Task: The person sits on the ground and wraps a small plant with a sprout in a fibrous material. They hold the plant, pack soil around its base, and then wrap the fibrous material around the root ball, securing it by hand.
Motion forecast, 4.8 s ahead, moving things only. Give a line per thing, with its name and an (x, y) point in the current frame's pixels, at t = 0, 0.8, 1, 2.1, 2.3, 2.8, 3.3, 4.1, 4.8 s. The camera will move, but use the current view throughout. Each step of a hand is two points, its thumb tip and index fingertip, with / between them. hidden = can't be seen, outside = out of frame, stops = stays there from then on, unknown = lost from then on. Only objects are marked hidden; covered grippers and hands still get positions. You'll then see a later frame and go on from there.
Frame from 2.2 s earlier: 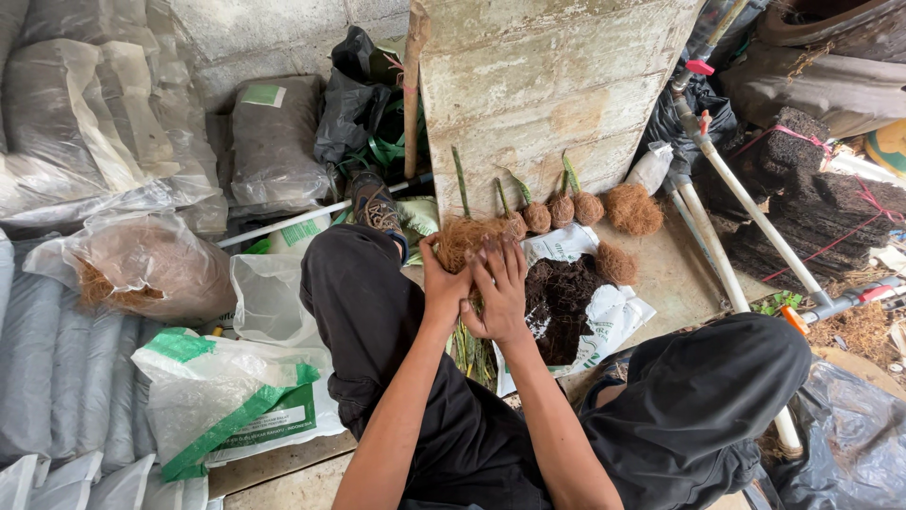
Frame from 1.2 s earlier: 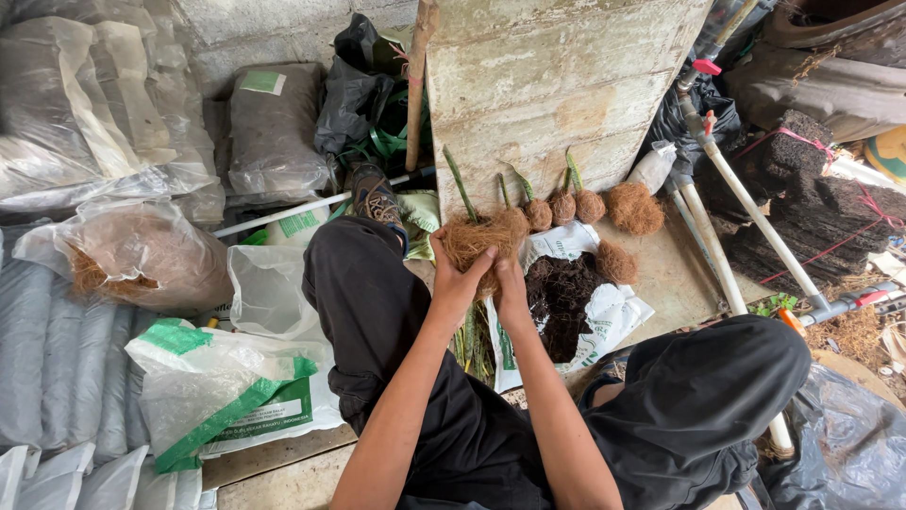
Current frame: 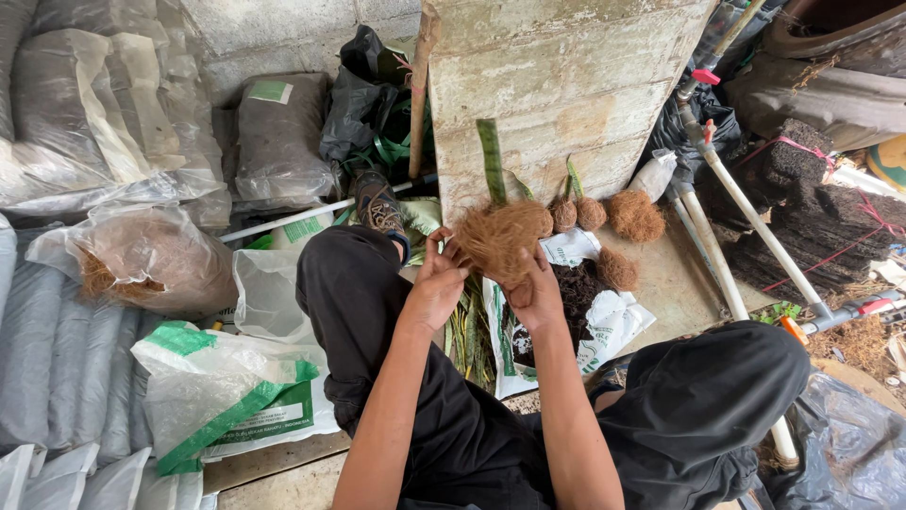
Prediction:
coconut fiber ball with green leaf cutting: (498, 241) (471, 250) (470, 245) (500, 266) (500, 268) (496, 268) (493, 283) (502, 275) (512, 267)
left hand: (466, 277)/(450, 226) (495, 264)/(468, 231) (486, 265)/(461, 228) (513, 299)/(469, 238) (509, 307)/(481, 239) (497, 300)/(496, 282) (500, 318)/(508, 283) (514, 312)/(502, 287) (512, 298)/(491, 251)
right hand: (523, 250)/(524, 232) (514, 248)/(493, 248) (470, 257)/(509, 237) (479, 266)/(497, 242) (484, 266)/(498, 245) (474, 269)/(495, 247) (477, 300)/(480, 240) (474, 286)/(507, 226) (495, 260)/(509, 247)

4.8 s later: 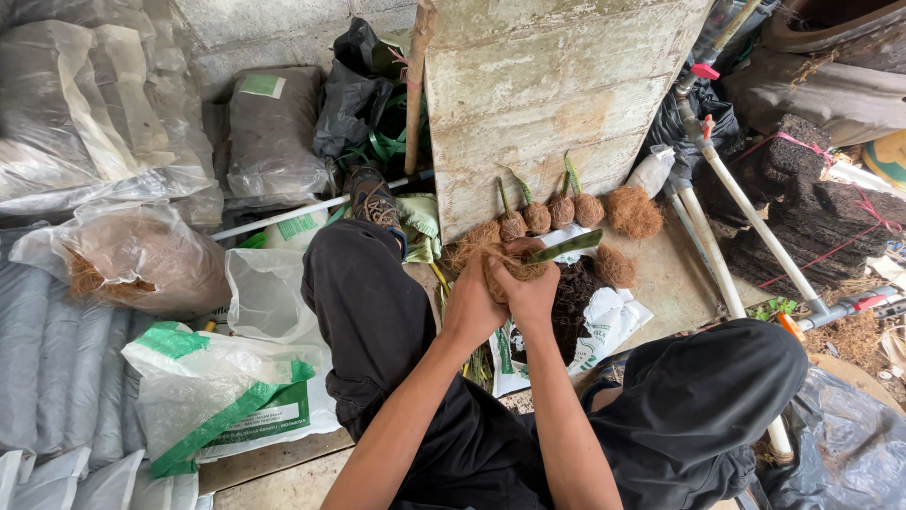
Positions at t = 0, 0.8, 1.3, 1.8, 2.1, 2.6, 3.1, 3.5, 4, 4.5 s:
coconut fiber ball with green leaf cutting: (512, 266) (505, 271) (499, 282) (511, 279) (517, 280) (499, 260) (489, 267) (496, 261) (485, 276) (480, 269)
left hand: (512, 298)/(491, 251) (517, 301)/(493, 260) (519, 312)/(508, 268) (505, 281)/(494, 258) (528, 319)/(510, 255) (498, 295)/(473, 240) (502, 303)/(481, 244) (485, 299)/(465, 240) (489, 264)/(485, 258) (491, 270)/(472, 250)
right hand: (495, 260)/(509, 247) (497, 259)/(504, 243) (485, 275)/(506, 263) (508, 255)/(520, 259) (520, 252)/(522, 229) (467, 261)/(490, 247) (482, 260)/(493, 243) (465, 261)/(494, 237) (473, 291)/(501, 244) (479, 292)/(499, 240)

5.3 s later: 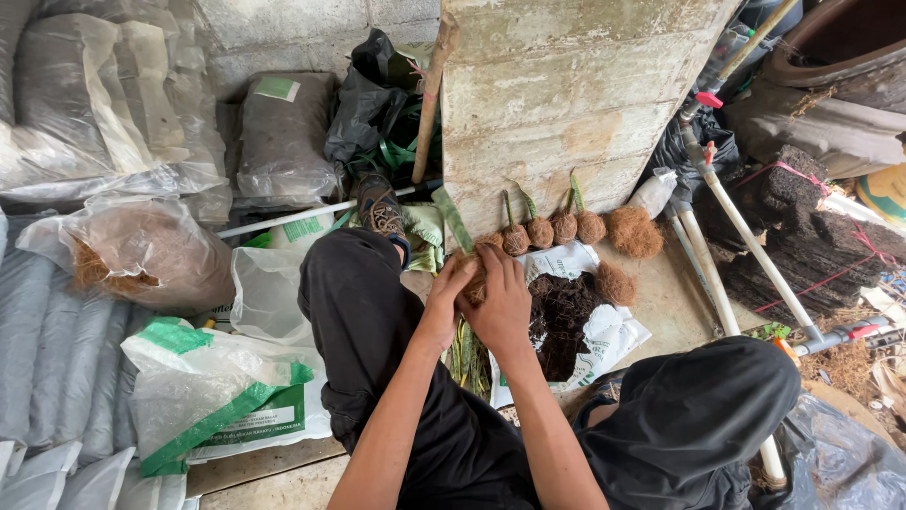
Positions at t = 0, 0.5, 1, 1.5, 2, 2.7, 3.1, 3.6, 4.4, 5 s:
coconut fiber ball with green leaf cutting: (476, 279) (507, 270) (478, 280) (472, 274) (482, 271) (504, 302) (495, 283) (484, 278) (494, 280) (498, 279)
left hand: (467, 267)/(475, 250) (486, 271)/(482, 238) (479, 255)/(484, 250) (455, 247)/(462, 245) (458, 242)/(479, 234) (519, 295)/(516, 277) (502, 261)/(496, 258) (489, 254)/(485, 249) (488, 253)/(495, 259) (493, 252)/(506, 259)
right hand: (456, 290)/(486, 246) (495, 280)/(521, 243) (468, 317)/(486, 239) (463, 302)/(481, 265) (479, 296)/(484, 270) (502, 345)/(499, 273) (476, 304)/(490, 277) (464, 323)/(513, 247) (491, 294)/(517, 261) (498, 296)/(528, 259)

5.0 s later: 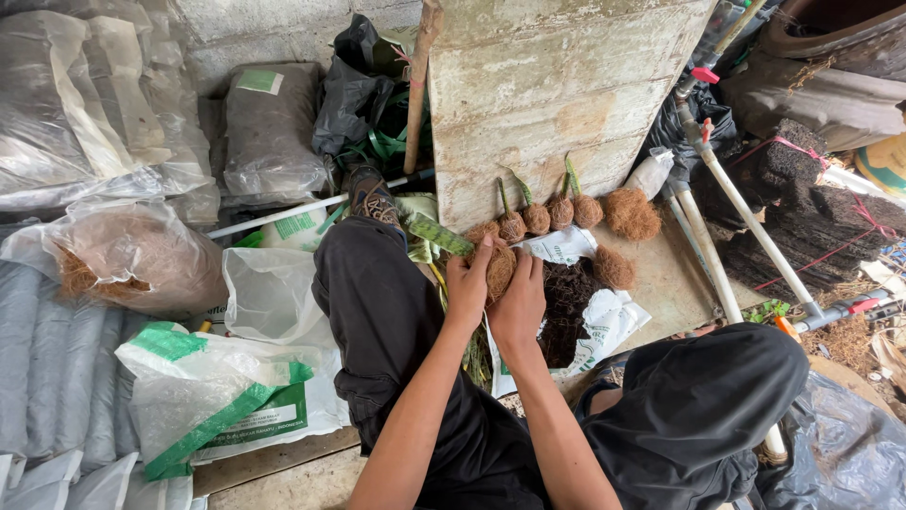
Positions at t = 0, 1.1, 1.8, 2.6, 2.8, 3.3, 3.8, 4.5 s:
coconut fiber ball with green leaf cutting: (494, 269) (491, 268) (484, 259) (502, 271) (514, 276) (490, 263) (484, 260) (481, 261)
left hand: (488, 241)/(502, 248) (464, 239)/(476, 239) (466, 237)/(466, 231) (507, 258)/(501, 242) (533, 276)/(525, 252) (506, 253)/(490, 240) (473, 239)/(476, 239) (490, 249)/(483, 248)
right hand: (494, 286)/(524, 247) (493, 268)/(495, 254) (477, 289)/(504, 243) (502, 315)/(518, 248) (501, 320)/(501, 280) (481, 286)/(522, 246) (481, 282)/(497, 251) (494, 276)/(500, 243)

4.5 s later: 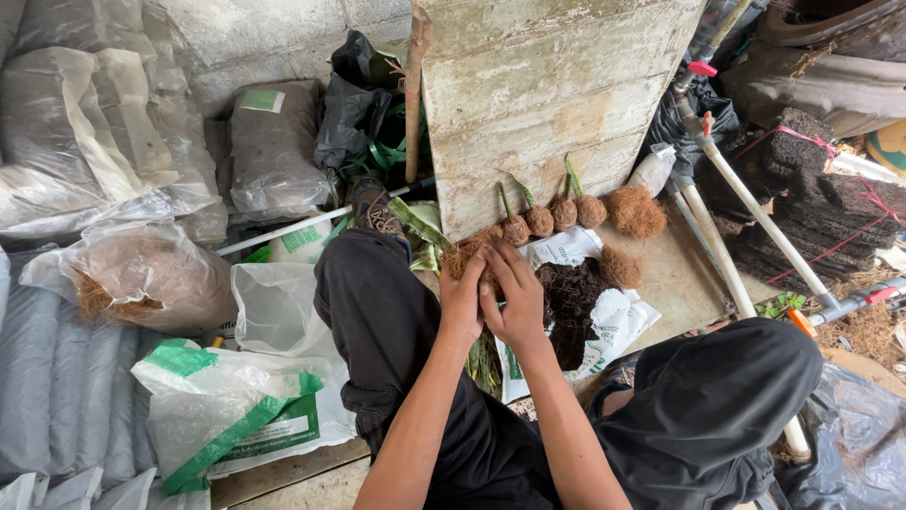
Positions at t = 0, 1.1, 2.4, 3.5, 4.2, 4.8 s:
coconut fiber ball with green leaf cutting: (471, 265) (501, 267) (493, 293) (474, 276) (501, 295) (512, 277)
left hand: (481, 252)/(476, 251) (506, 260)/(484, 224) (515, 279)/(507, 272) (465, 252)/(463, 255) (522, 293)/(508, 277) (538, 281)/(513, 252)
right hand: (482, 279)/(487, 246) (487, 280)/(490, 253) (483, 327)/(490, 260) (475, 271)/(478, 252) (516, 267)/(493, 265) (529, 271)/(514, 264)

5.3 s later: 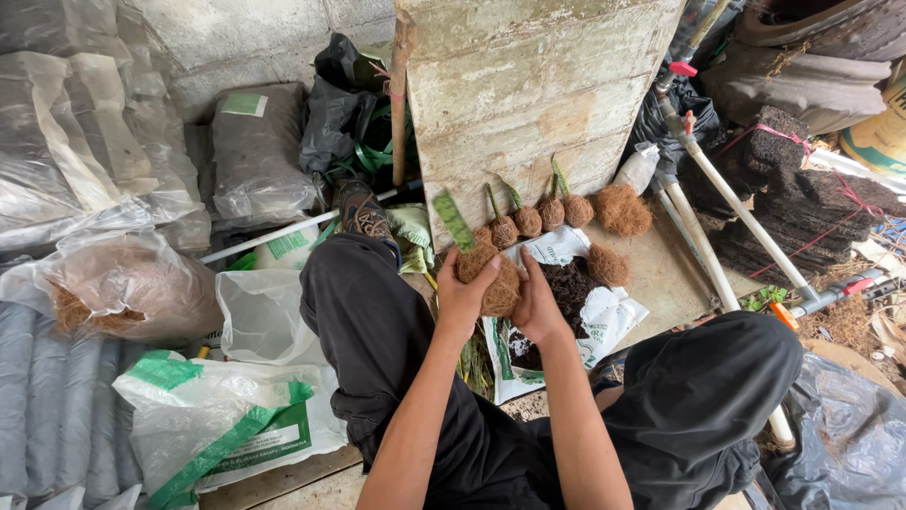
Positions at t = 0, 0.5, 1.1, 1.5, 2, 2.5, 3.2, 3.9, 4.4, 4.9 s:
coconut fiber ball with green leaf cutting: (488, 278) (485, 274) (460, 268) (464, 269) (470, 272) (488, 285) (451, 274) (437, 283) (446, 296) (421, 314)
left hand: (495, 261)/(475, 245) (497, 261)/(483, 251) (450, 252)/(447, 246) (456, 254)/(453, 248) (455, 254)/(460, 246) (487, 271)/(483, 252) (466, 264)/(454, 252) (446, 265)/(434, 258) (459, 287)/(442, 277) (434, 303)/(418, 298)
right hand: (530, 256)/(510, 253) (479, 310)/(485, 280) (475, 319)/(498, 243) (480, 277)/(481, 251) (525, 252)/(495, 242) (489, 329)/(504, 261) (456, 310)/(484, 257) (476, 326)/(484, 291) (464, 343)/(463, 334) (496, 350)/(499, 326)

